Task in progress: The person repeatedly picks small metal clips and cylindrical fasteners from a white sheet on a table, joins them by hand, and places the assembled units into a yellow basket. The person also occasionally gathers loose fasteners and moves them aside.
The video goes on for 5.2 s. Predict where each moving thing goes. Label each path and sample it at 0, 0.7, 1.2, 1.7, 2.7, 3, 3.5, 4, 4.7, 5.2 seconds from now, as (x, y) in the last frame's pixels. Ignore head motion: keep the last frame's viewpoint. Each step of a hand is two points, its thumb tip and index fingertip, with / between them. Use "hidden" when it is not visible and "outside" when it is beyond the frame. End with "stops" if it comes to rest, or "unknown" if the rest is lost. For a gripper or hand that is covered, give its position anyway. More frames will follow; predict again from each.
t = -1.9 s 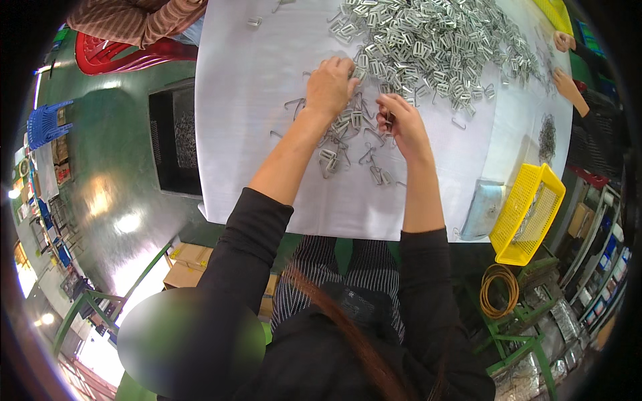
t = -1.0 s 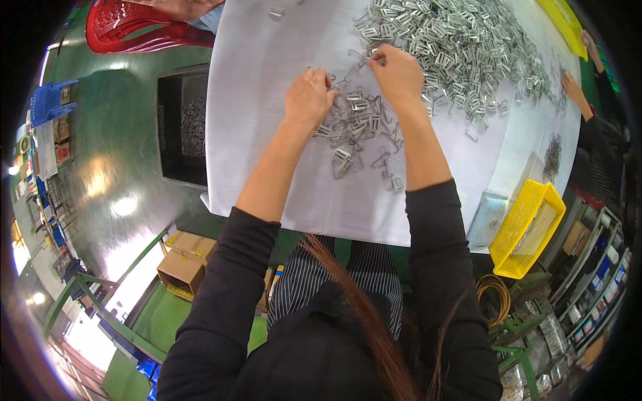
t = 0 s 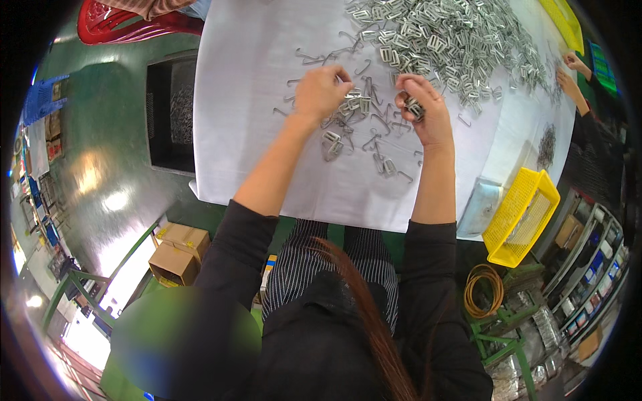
handful of silver metal buckles: (336, 85) (340, 98) (305, 113) (318, 138) (281, 132) (302, 112) (289, 113) (460, 150) hidden hidden
handful of silver metal buckles: (412, 106) (379, 109) (375, 112) (397, 116) (388, 122) (366, 108) (394, 120) (514, 205) hidden hidden
silver metal buckle: hidden hidden hidden hidden (337, 153) (337, 153) (337, 153) hidden hidden (376, 148)
left hand: (353, 86)/(345, 78) (351, 95)/(342, 89) (304, 112)/(299, 116) (331, 143)/(326, 135) (281, 112)/(287, 118) (312, 114)/(307, 105) (294, 112)/(288, 118) (463, 152)/(457, 152) (327, 148)/(328, 137) (350, 164)/(351, 151)
right hand: (409, 80)/(400, 78) (367, 113)/(370, 107) (359, 113)/(359, 109) (380, 104)/(374, 104) (378, 102)/(370, 110) (358, 113)/(365, 106) (382, 116)/(384, 119) (516, 193)/(514, 193) (379, 164)/(379, 155) (375, 150)/(375, 136)

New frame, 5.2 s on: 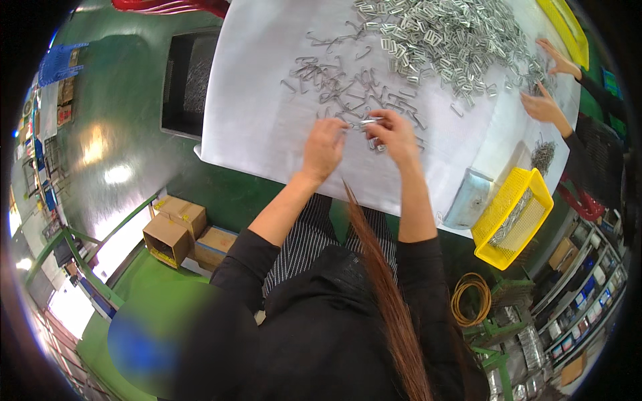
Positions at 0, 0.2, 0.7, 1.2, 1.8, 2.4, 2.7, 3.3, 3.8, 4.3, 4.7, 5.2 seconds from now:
batch of loose wire hooks: (343, 87) (343, 87) (343, 87) (343, 87) (343, 87) (317, 89) (315, 89) (314, 75) (248, 63) (227, 73) (181, 82) hidden
silver metal buckle: (368, 122) (413, 131) (442, 151) (457, 166) hidden hidden hidden hidden hidden hidden hidden hidden
silver metal buckle: (376, 145) (379, 143) (400, 127) (439, 145) hidden hidden hidden hidden hidden hidden hidden hidden
left hand: (344, 138)/(346, 125) (378, 157)/(383, 146) (398, 118)/(397, 118) (437, 136)/(434, 135) (455, 138)/(464, 117) (389, 176)/(401, 160) (353, 135)/(360, 116) (359, 95)/(375, 77) (264, 61)/(266, 41) (309, 113)/(321, 97) (221, 56)/(212, 42) (213, 105)/(210, 84)
right hand: (368, 127)/(370, 115) (417, 133)/(418, 125) (442, 145)/(440, 142) (455, 160)/(457, 156) (500, 233)/(504, 229) (352, 83)/(352, 59) (311, 66)/(309, 45) (375, 48)/(375, 45) (375, 63)/(369, 47) (305, 70)/(301, 58) (347, 98)/(342, 92) (420, 146)/(421, 137)

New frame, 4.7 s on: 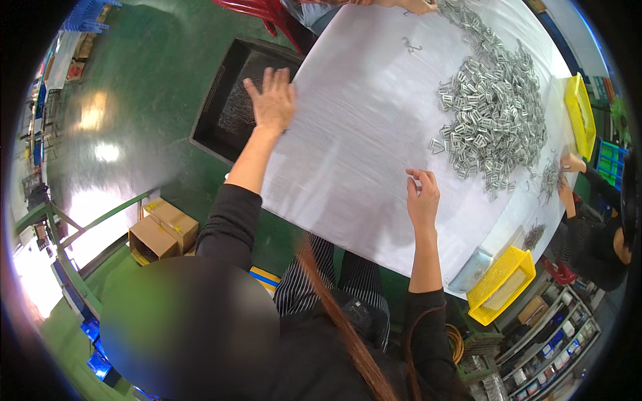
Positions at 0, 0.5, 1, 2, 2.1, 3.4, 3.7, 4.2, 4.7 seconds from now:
yellow plastic basket: (501, 285) (501, 285) (480, 273) (486, 284) (486, 284) (514, 291) stops
clump of dark wire hooks: (533, 237) (533, 237) (533, 237) (533, 237) (533, 237) (512, 238) (510, 235) (447, 203) (243, 95)
left hand: (293, 87)/(288, 67) (270, 138)/(274, 114) (490, 221)/(510, 212) (526, 238)/(530, 240) (531, 235)/(535, 235) (522, 240)/(525, 237) (523, 231)/(523, 231) (456, 190)/(462, 183) (229, 87)/(237, 81)
right hand: (412, 179)/(409, 172) (458, 233)/(461, 226) (481, 314)/(489, 322) (484, 323)/(486, 322) (484, 323)/(486, 322) (506, 232)/(524, 237) (505, 237)/(521, 234) (433, 216)/(463, 191) (243, 113)/(250, 79)

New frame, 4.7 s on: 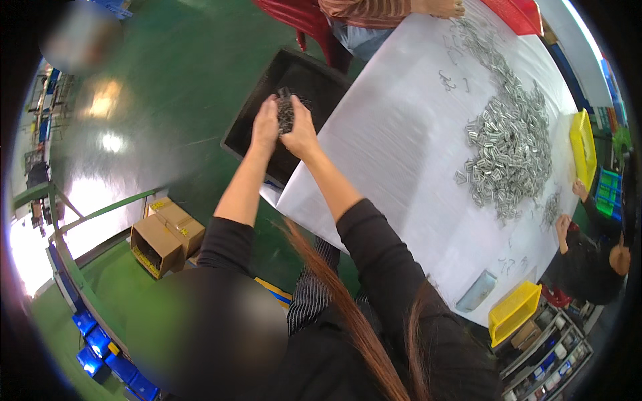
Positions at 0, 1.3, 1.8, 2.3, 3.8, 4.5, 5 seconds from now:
cluster of silver buckles and hooks: hidden hidden hidden hidden (480, 185) (482, 188) (469, 212)
left hand: (270, 100)/(276, 95) (504, 236)/(507, 234) (483, 227)/(484, 222) (441, 218)/(447, 208) (311, 112)/(307, 92) (476, 167)/(471, 156) (461, 186)/(459, 172)
right hand: (283, 129)/(294, 96) (515, 255)/(524, 252) (493, 261)/(507, 257) (492, 248)/(506, 243) (470, 219)/(481, 210) (479, 199)/(490, 191) (482, 222)/(496, 213)

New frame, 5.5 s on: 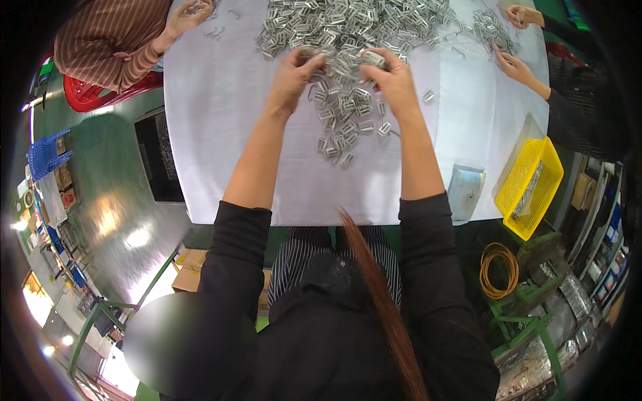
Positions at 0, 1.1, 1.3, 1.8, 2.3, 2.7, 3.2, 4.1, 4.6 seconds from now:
cluster of silver buckles and hooks: (343, 66) (333, 134) (333, 134) (333, 134) (333, 134) (333, 134) hidden hidden hidden
handful of silver metal buckles: hidden (285, 132) (269, 117) (263, 106) (274, 85) (242, 106) (227, 123) (235, 121) (235, 127)
handful of silver metal buckles: hidden hidden hidden (352, 95) (315, 102) (308, 80) (278, 100) (282, 81) (280, 89)
left hand: (322, 58)/(320, 55) (282, 125)/(284, 123) (265, 99)/(273, 101) (270, 101)/(267, 106) (285, 81)/(275, 80) (239, 89)/(250, 92) (226, 109)/(234, 106) (245, 113)/(237, 116) (239, 109)/(242, 109)
right hand: (362, 70)/(362, 59) (356, 117)/(354, 105) (345, 113)/(344, 107) (348, 96)/(353, 91) (314, 104)/(312, 95) (306, 85)/(307, 75) (270, 112)/(278, 96) (277, 81)/(288, 77) (269, 92)/(281, 84)

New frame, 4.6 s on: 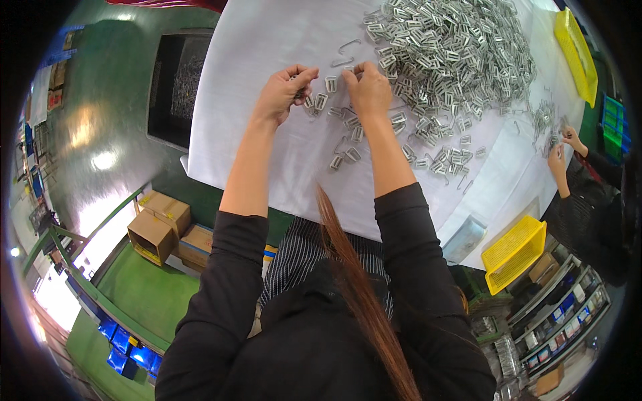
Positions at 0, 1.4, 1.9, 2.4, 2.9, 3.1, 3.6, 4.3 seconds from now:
handful of silver metal buckles: (299, 92) (289, 116) (283, 119) (333, 126) (312, 149) (323, 166) (289, 144) (297, 108)
handful of silver metal buckles: (357, 76) (391, 109) (383, 125) (383, 145) (382, 157) (414, 150) (404, 115) (394, 134)
left hand: (315, 75)/(313, 77) (309, 107)/(310, 108) (297, 102)/(297, 111) (347, 129)/(338, 122) (328, 149)/(327, 148) (340, 169)/(328, 160) (305, 135)/(300, 142) (315, 110)/(307, 110)
right hand: (345, 73)/(360, 71) (377, 94)/(378, 94) (365, 121)/(372, 120) (372, 143)/(373, 140) (370, 160)/(370, 153) (412, 135)/(406, 136) (391, 106)/(396, 112) (382, 131)/(391, 128)

